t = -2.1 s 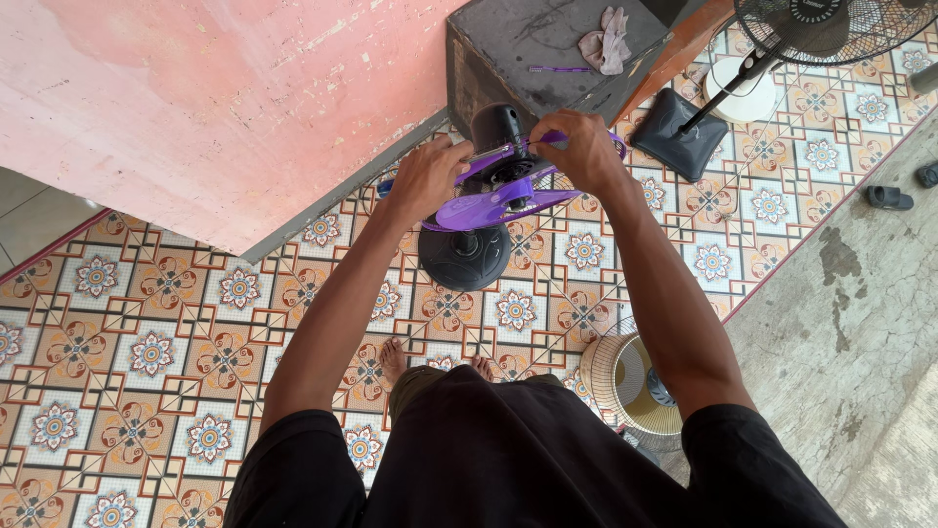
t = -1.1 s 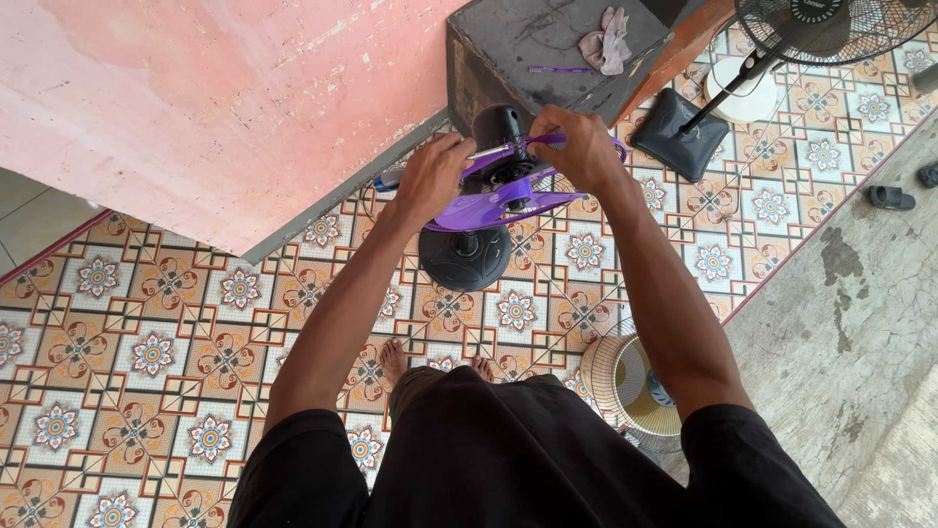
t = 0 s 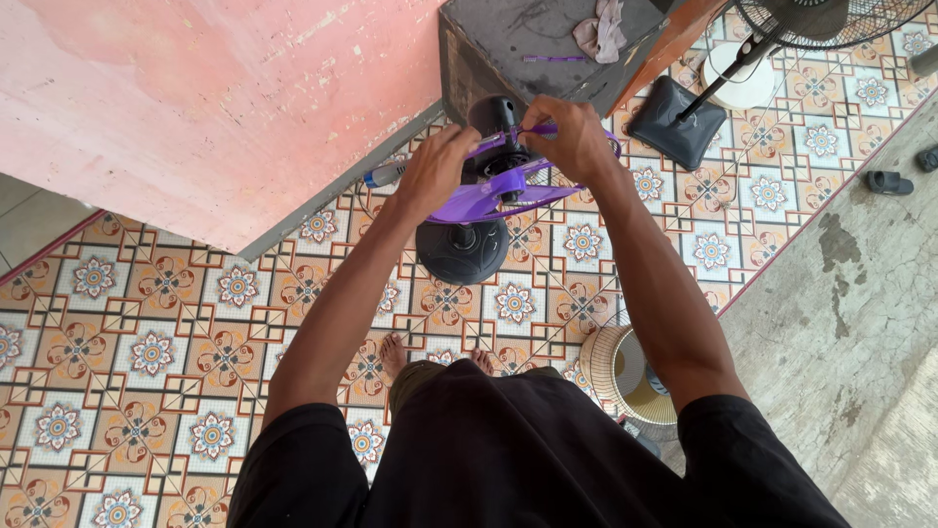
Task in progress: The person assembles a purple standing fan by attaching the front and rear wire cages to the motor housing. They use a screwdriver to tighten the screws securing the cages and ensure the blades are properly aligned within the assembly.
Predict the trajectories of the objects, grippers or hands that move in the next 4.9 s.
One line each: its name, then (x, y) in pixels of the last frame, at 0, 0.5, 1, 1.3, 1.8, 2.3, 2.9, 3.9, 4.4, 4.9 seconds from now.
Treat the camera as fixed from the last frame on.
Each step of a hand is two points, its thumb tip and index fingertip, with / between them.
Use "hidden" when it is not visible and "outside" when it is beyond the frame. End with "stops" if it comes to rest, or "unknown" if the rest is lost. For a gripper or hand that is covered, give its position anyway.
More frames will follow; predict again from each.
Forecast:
blue-handled screwdriver: (393, 172) (392, 170) (394, 167) (395, 160) (394, 165) (399, 169) hidden (662, 144) (606, 144) (614, 150)
standing fan with purple blades: (495, 175) (495, 175) (495, 176) (496, 176) (495, 177) (493, 178) (491, 179) (495, 182) (495, 191) (494, 194)
purple fan cage rim ring: (516, 172) (515, 172) (515, 173) (516, 175) (515, 174) (514, 175) (513, 177) (509, 177) (507, 189) (508, 189)
left hand: (469, 147)/(471, 146) (471, 146)/(472, 140) (462, 146)/(473, 141) (472, 145)/(470, 142) (474, 149)/(482, 142) (474, 149)/(483, 138) (459, 155)/(466, 143) (388, 201)/(381, 177) (406, 212)/(402, 208) (407, 216)/(403, 210)
right hand: (523, 140)/(528, 128) (519, 140)/(527, 126) (520, 141)/(526, 128) (519, 144)/(526, 128) (518, 143)/(527, 128) (517, 145)/(524, 130) (518, 145)/(525, 131) (633, 144)/(618, 156) (593, 163)/(599, 151) (603, 161)/(608, 158)

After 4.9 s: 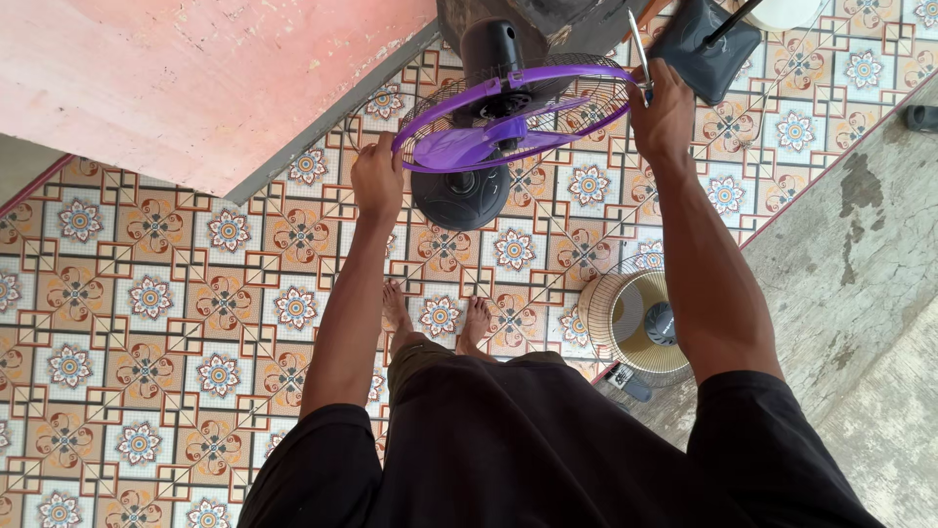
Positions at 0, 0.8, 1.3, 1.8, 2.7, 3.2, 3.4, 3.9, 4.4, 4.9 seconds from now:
blue-handled screwdriver: (645, 70) (645, 88) (638, 96) (638, 99) (610, 161) (596, 157) (596, 156) (601, 158) (627, 145) (670, 72)
standing fan with purple blades: (498, 125) (500, 132) (496, 125) (497, 124) (500, 131) (499, 127) (498, 126) (502, 124) (500, 116) (502, 98)
purple fan cage rim ring: (514, 119) (518, 129) (509, 123) (511, 119) (513, 127) (517, 121) (516, 120) (520, 120) (518, 110) (514, 94)
left hand: (399, 151)/(393, 144) (400, 163)/(393, 163) (388, 148)/(387, 147) (397, 143)/(389, 137) (408, 160)/(408, 167) (410, 153)/(413, 158) (411, 151)/(414, 156) (412, 149)/(410, 153) (412, 153)/(407, 144) (409, 147)/(375, 124)
right hand: (630, 85)/(637, 81) (627, 102)/(637, 103) (623, 105)/(630, 118) (627, 110)/(627, 118) (603, 146)/(602, 142) (587, 143)/(586, 143) (584, 141)/(584, 143) (584, 146)/(591, 145) (607, 133)/(623, 125) (636, 88)/(653, 67)

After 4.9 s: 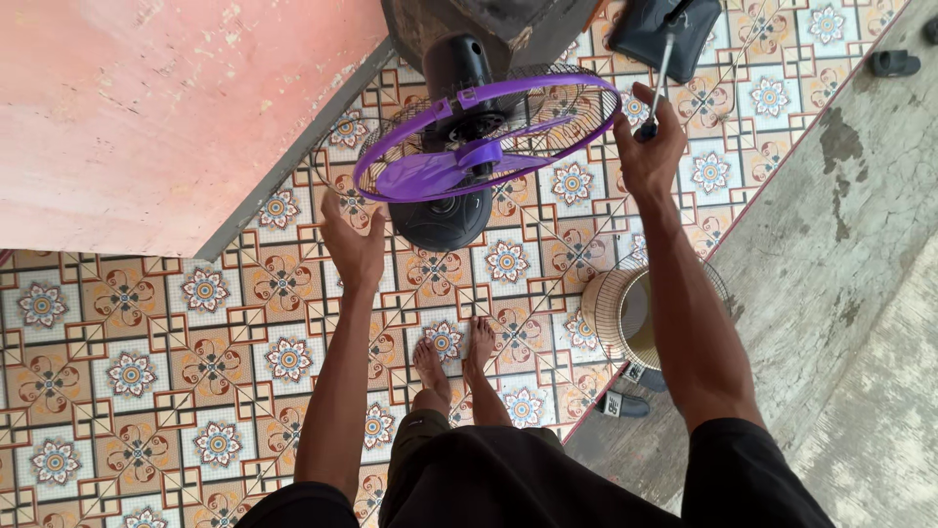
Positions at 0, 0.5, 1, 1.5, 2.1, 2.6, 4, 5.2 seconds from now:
blue-handled screwdriver: (657, 97) (634, 103) (635, 125) (636, 116) (655, 123) (677, 241) (626, 430) (606, 383)
purple fan cage rim ring: (488, 138) (494, 144) (493, 149) (494, 144) (504, 142) (456, 175) stops
black wire front cage: (663, 318) (663, 318) (663, 318) (663, 318) (663, 318) (663, 318) (663, 318) (504, 374)
left hand: (381, 211)/(340, 192) (440, 129)/(440, 100) (425, 131)/(438, 102) (424, 125)/(438, 93) (428, 130)/(434, 97) (513, 230)/(496, 185) (517, 351)/(514, 345) (415, 266)/(407, 295)
right hand: (621, 117)/(637, 92) (614, 106)/(620, 103) (614, 128)/(625, 118) (612, 120)/(627, 120) (607, 123)/(639, 100) (669, 198)/(636, 211) (627, 422)/(613, 415) (603, 342)/(584, 341)

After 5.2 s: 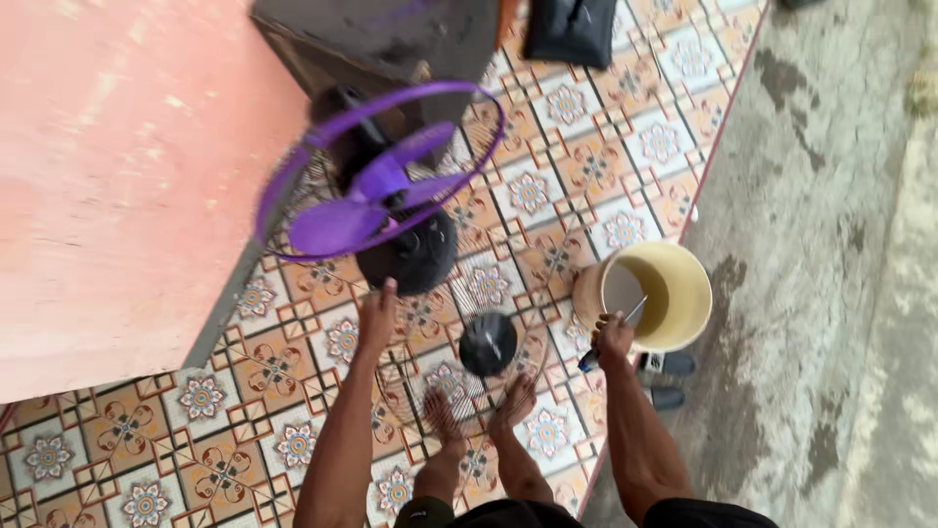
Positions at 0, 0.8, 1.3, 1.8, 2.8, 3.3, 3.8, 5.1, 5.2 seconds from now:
blue-handled screwdriver: (614, 331) outside outside (424, 9) (439, 8) stops
black wire front cage: (488, 346) (376, 256) (520, 89) (514, 106) (501, 151) (504, 227) (463, 197) (513, 186) (512, 184)
left hand: (394, 280)/(396, 312) (476, 250)/(473, 251) (523, 178)/(520, 175) (517, 161)/(515, 157) (492, 226)/(496, 212) (420, 246)/(432, 237) (341, 242)/(358, 237) (423, 284)/(412, 279) (423, 286)/(412, 279)
right hand: (613, 300)/(595, 306) outside outside (459, 37)/(449, 42) (574, 100)/(572, 109) (599, 135)/(586, 146) (599, 85)/(562, 114) (560, 41)/(541, 77) (558, 39)/(540, 76)

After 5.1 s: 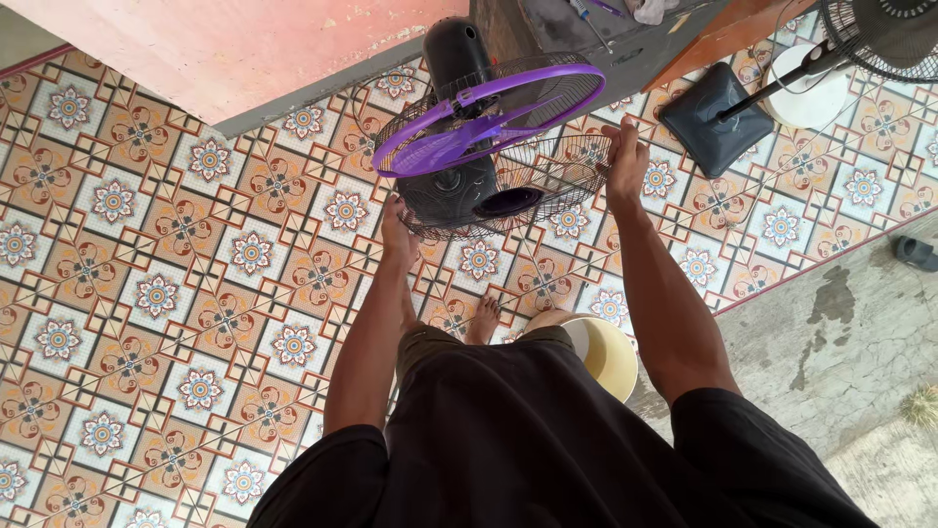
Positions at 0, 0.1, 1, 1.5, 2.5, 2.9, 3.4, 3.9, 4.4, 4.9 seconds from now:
black wire front cage: (506, 191) (506, 190) (507, 183) (506, 162) (501, 144) (500, 145) (497, 140) (495, 134) (500, 133) (502, 131)
left hand: (400, 204)/(396, 194) (399, 205)/(396, 194) (385, 200)/(397, 195) (378, 190)/(390, 190) (369, 169)/(379, 174) (366, 165)/(377, 176) (365, 163)/(376, 176) (397, 163)/(372, 152) (419, 168)/(378, 149) (426, 168)/(378, 138)
right hand: (631, 121)/(602, 134) (630, 120)/(601, 133) (630, 98)/(606, 130) (623, 81)/(610, 84) (609, 70)/(613, 58) (605, 79)/(617, 43) (605, 68)/(610, 48) (613, 50)/(609, 63) (620, 56)/(615, 62) (619, 64)/(613, 66)

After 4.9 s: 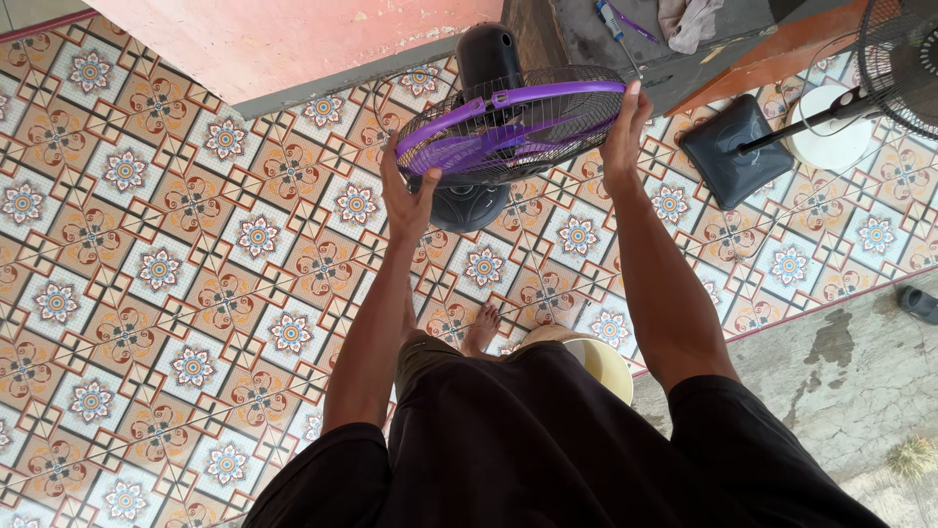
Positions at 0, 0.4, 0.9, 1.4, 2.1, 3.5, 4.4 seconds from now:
purple fan cage rim ring: (510, 126) (516, 128) (517, 144) (517, 141) (514, 140) (517, 132) (513, 127)
black wire front cage: (516, 144) (522, 145) (527, 164) (527, 161) (523, 157) (526, 150) (523, 147)
left hand: (436, 171)/(392, 136) (464, 153)/(422, 106) (493, 139)/(486, 114) (491, 138)/(482, 118) (482, 140)/(484, 115) (497, 136)/(496, 108) (492, 173)/(463, 98)
right hand: (638, 92)/(632, 93) (637, 91)/(636, 92) (644, 116)/(640, 119) (621, 159)/(575, 160) (562, 163)/(555, 174) (552, 160)/(551, 167) (561, 166)/(550, 166)

